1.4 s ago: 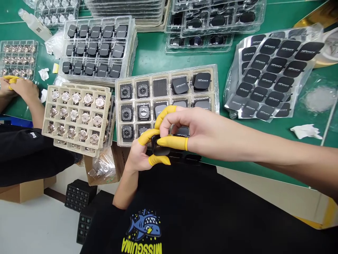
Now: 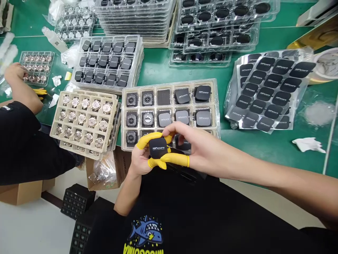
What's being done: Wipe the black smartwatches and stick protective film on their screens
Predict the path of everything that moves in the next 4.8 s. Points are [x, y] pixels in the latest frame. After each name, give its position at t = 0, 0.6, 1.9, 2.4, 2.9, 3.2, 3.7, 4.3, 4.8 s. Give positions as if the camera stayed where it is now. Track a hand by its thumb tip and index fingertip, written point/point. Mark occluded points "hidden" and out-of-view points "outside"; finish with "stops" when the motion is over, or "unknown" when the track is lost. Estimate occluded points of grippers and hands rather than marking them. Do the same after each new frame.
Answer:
black square smartwatch: [158, 147] [165, 137] [160, 98] stops
black square smartwatch: [146, 135] [146, 135] [146, 139] [158, 148] [175, 161] [180, 160] [177, 153] [169, 159] [149, 149]
left hand: [162, 170]/[159, 136] [165, 158]/[158, 129] [135, 173]/[139, 164] [160, 164]/[154, 158] [181, 184]/[170, 148] [192, 184]/[187, 148] [184, 168]/[177, 145] [180, 173]/[169, 150] [156, 155]/[151, 132]
right hand: [158, 155]/[162, 141] [150, 131]/[167, 130] [149, 142]/[144, 142] [155, 156]/[151, 149] unknown

